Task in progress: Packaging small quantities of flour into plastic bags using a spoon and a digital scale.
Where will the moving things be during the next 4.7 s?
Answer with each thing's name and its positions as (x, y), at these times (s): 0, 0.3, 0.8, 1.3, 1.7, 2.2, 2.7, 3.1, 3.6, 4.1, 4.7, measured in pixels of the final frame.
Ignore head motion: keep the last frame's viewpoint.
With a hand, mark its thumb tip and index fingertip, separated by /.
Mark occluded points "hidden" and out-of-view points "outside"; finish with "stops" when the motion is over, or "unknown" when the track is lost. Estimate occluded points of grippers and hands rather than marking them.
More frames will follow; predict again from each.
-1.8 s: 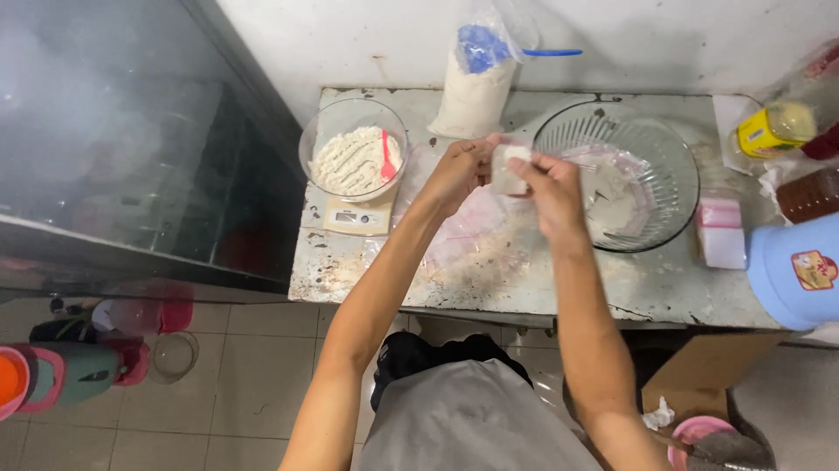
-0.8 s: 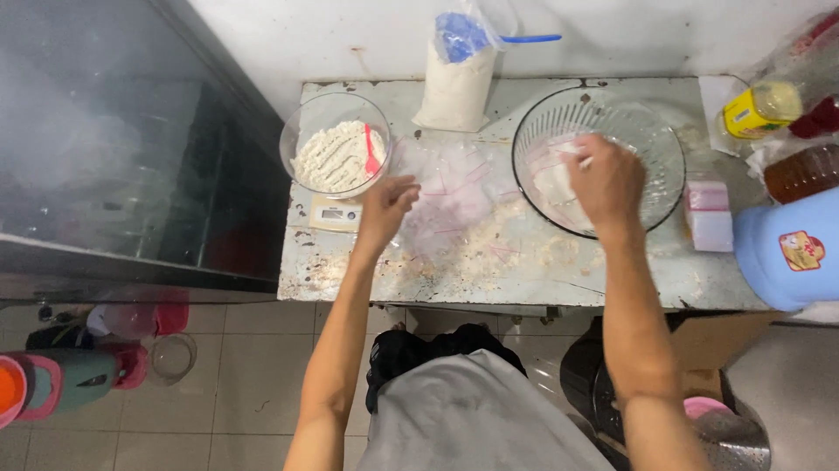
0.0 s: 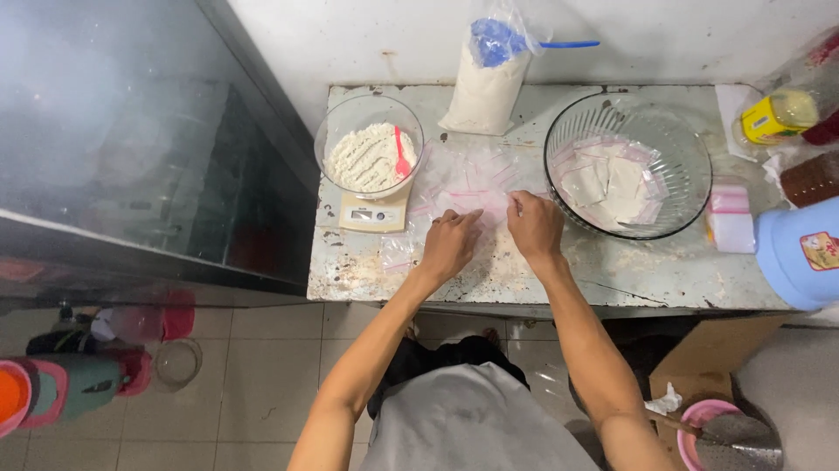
small clear zip bag: hidden (483, 197) (445, 179) (439, 170) (468, 177) (473, 188) (455, 183) (427, 168) (412, 145) (403, 136) (388, 138)
left hand: (475, 234)/(481, 214) (471, 194)/(474, 187) (439, 176)/(438, 172) (418, 165)/(418, 159) (467, 172)/(463, 168) (465, 179)/(469, 175) (453, 175)/(448, 169) (423, 168)/(423, 169) (434, 153)/(392, 108) (420, 145)/(401, 114) (399, 140)/(385, 121)
right hand: (511, 203)/(512, 201) (498, 188)/(491, 187) (451, 171)/(448, 159) (461, 166)/(456, 160) (468, 177)/(467, 168) (476, 183)/(471, 179) (453, 176)/(450, 171) (429, 166)/(425, 164) (427, 130)/(424, 124) (419, 131)/(405, 124) (399, 128)/(392, 134)

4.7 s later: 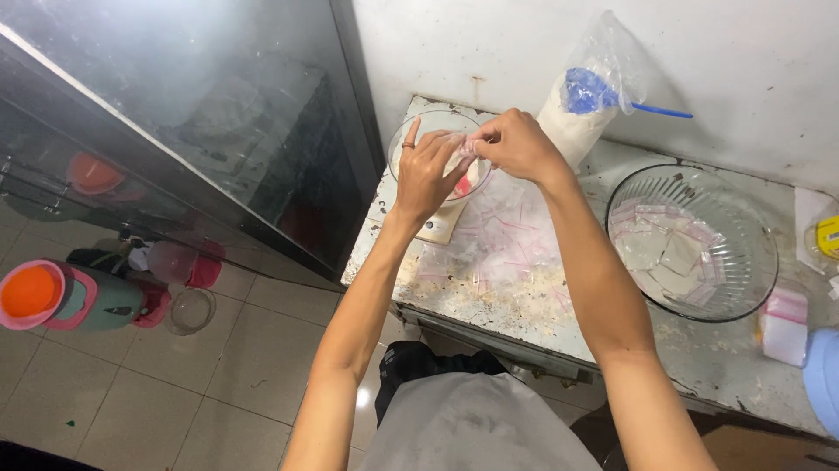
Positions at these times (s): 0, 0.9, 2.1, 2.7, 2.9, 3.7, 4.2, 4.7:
small clear zip bag: (464, 153) (425, 143) (412, 147) (431, 157) (432, 156) (414, 156) (396, 158) (390, 159)
small red plastic spoon: (463, 183) (457, 180) (436, 176) (476, 127) (464, 133) (475, 137) (474, 157) (454, 180)
left hand: (473, 157)/(466, 137) (441, 145)/(425, 125) (430, 144)/(414, 126) (450, 155)/(433, 138) (450, 157)/(432, 140) (434, 151)/(420, 136) (381, 139)/(412, 125) (371, 141)/(400, 131)
right hand: (477, 147)/(469, 151) (469, 159)/(465, 165) (452, 168)/(445, 168) (500, 123)/(489, 128) (482, 130)/(477, 132) (495, 123)/(492, 126) (485, 146)/(491, 148) (468, 168)/(464, 171)

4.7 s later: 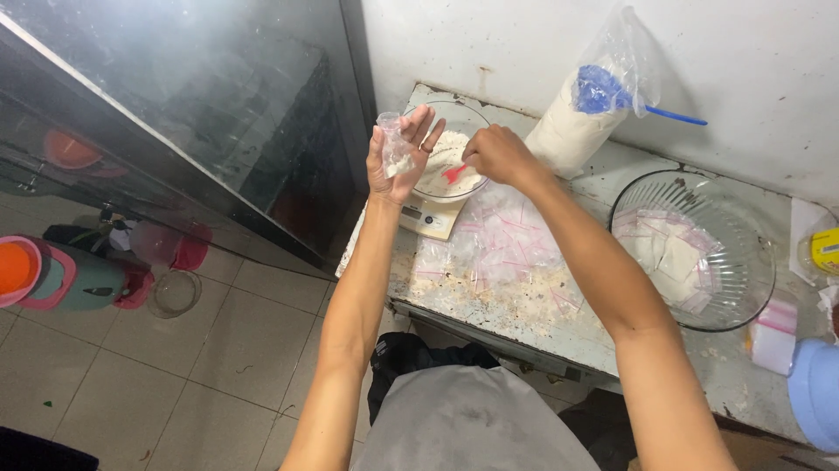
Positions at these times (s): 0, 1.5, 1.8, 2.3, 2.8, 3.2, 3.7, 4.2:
small clear zip bag: (395, 147) (433, 152) (431, 153) (426, 149) (413, 143) (432, 148) (460, 148) (498, 132)
small red plastic spoon: (458, 171) (480, 102) (461, 109) (463, 102) (459, 176) (477, 157) stops
left hand: (375, 126)/(407, 117) (429, 129)/(461, 135) (428, 132)/(458, 135) (419, 128)/(451, 129) (399, 119)/(434, 113) (420, 121)/(461, 125) (435, 116)/(488, 126) (431, 113)/(499, 122)
right hand: (473, 159)/(469, 162) (506, 89)/(497, 93) (483, 91)/(471, 95) (483, 78)/(476, 80) (474, 163)/(474, 165) (467, 116)/(464, 109) (484, 129)/(478, 124) (534, 112)/(528, 108)

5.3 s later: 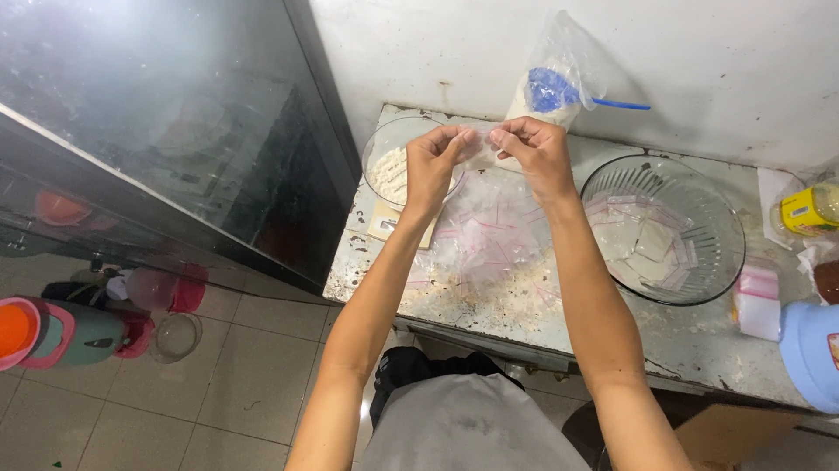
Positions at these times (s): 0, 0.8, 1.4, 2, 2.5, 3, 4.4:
small clear zip bag: (480, 148) (494, 150) (501, 152) (502, 150) (503, 144) (510, 146) (511, 152)
left hand: (475, 131)/(476, 130) (478, 134)/(487, 137) (511, 176)/(512, 167) (498, 164)/(507, 160) (496, 160)/(516, 161) (494, 167)/(502, 174) (504, 179)/(512, 179)
right hand: (493, 134)/(494, 132) (510, 127)/(508, 129) (523, 130)/(523, 131) (524, 127)/(519, 123) (493, 167)/(496, 160) (495, 159)/(492, 163) (521, 150)/(518, 151)

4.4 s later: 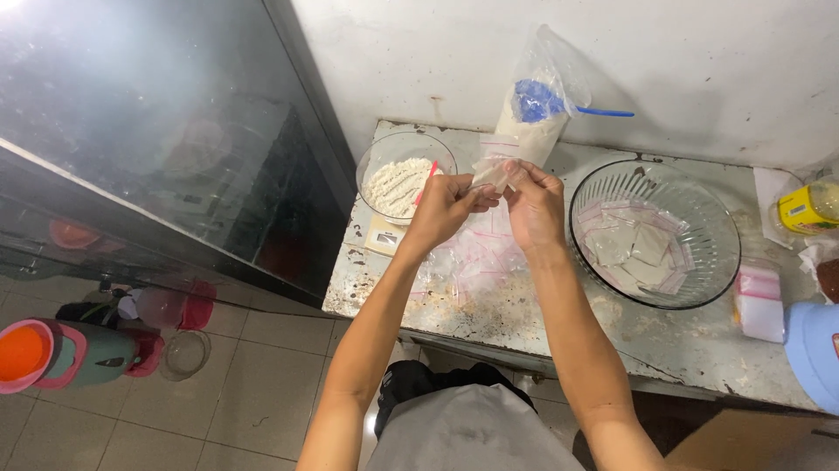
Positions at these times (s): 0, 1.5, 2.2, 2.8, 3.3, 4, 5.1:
small clear zip bag: (494, 165) (489, 167) (488, 171) (493, 182) (488, 187) (494, 195) (653, 235)
left hand: (488, 191)/(497, 191) (502, 176)/(503, 170) (493, 180)/(491, 173) (490, 178)/(497, 183) (485, 185)/(490, 183) (479, 178)/(491, 181) (501, 229)/(502, 224)
right hand: (505, 163)/(502, 163) (501, 193)/(496, 193) (502, 196)/(499, 197) (484, 191)/(485, 186) (497, 179)/(499, 175) (509, 180)/(508, 191) (662, 227)/(664, 222)

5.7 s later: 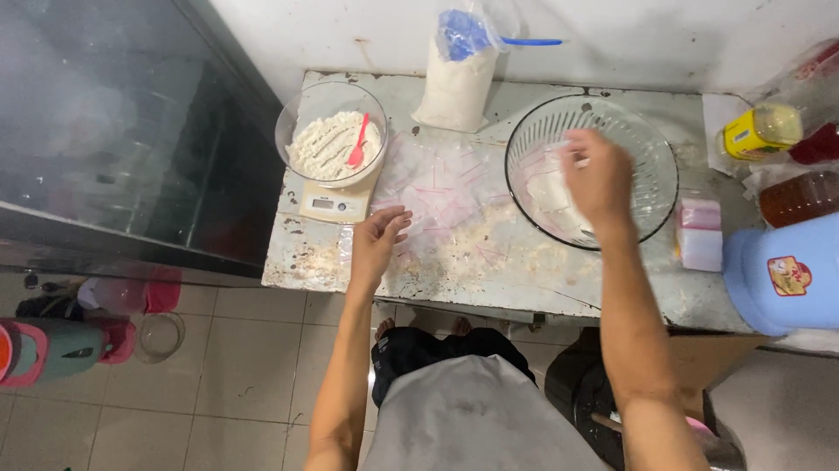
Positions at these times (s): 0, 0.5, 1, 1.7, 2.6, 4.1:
small clear zip bag: hidden hidden (440, 196) (399, 201) (416, 211) (338, 152)
left hand: (403, 218)/(405, 206) (392, 229)/(397, 218) (365, 220)/(374, 211) (393, 186)/(394, 178) (409, 198)/(409, 189) (352, 160)/(328, 126)
right hand: (566, 154)/(565, 138) (439, 224)/(446, 214) (444, 190)/(442, 185) (403, 194)/(403, 188) (420, 202)/(419, 199) (350, 150)/(340, 145)

